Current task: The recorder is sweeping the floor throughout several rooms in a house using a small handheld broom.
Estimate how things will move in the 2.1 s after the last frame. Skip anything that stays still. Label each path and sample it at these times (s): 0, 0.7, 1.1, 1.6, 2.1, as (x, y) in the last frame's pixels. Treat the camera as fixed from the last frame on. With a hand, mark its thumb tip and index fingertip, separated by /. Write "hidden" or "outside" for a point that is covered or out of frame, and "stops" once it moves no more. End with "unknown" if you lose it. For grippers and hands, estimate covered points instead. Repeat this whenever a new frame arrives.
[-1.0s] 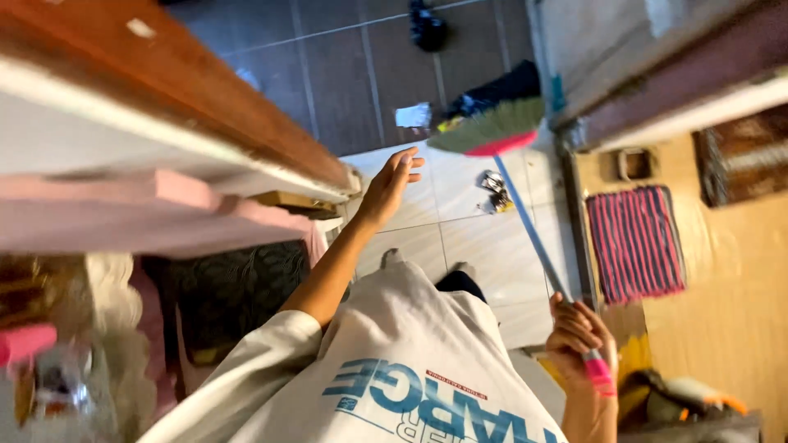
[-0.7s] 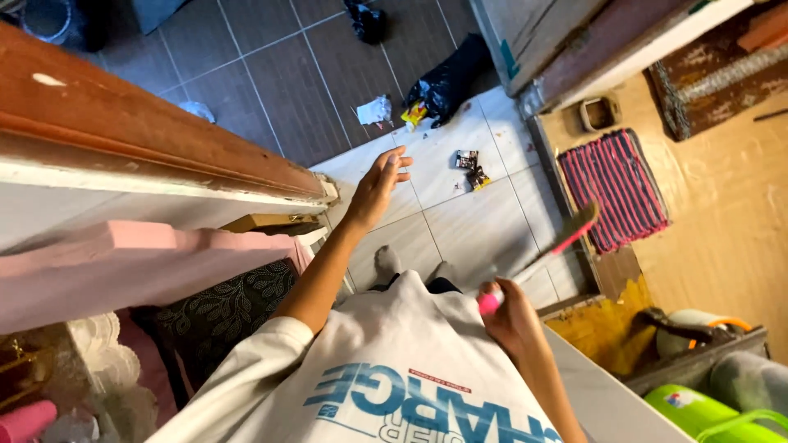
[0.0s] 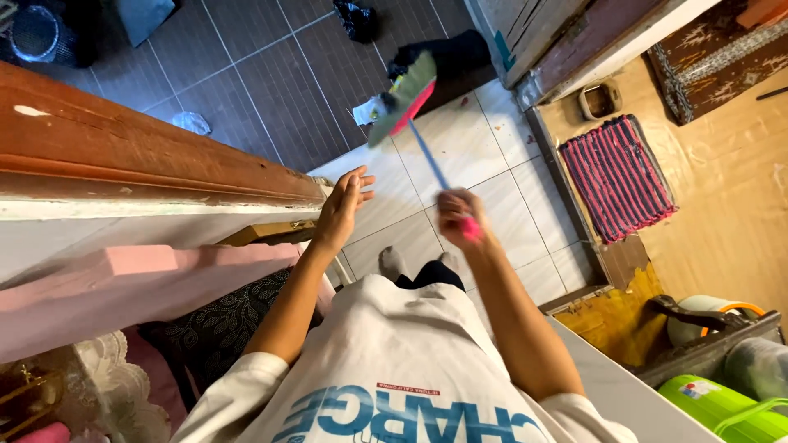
broom with pink and white handle: (421, 145) (543, 240) (479, 82) (515, 233) (409, 160)
left hand: (350, 178)/(365, 168) (376, 99)/(387, 97) (398, 67)/(409, 71) (404, 89)/(419, 94) (384, 88)/(400, 91)
right hand: (449, 192)/(461, 202) (504, 205)/(505, 208) (459, 147)/(462, 152) (451, 285)/(451, 293) (382, 200)/(383, 207)

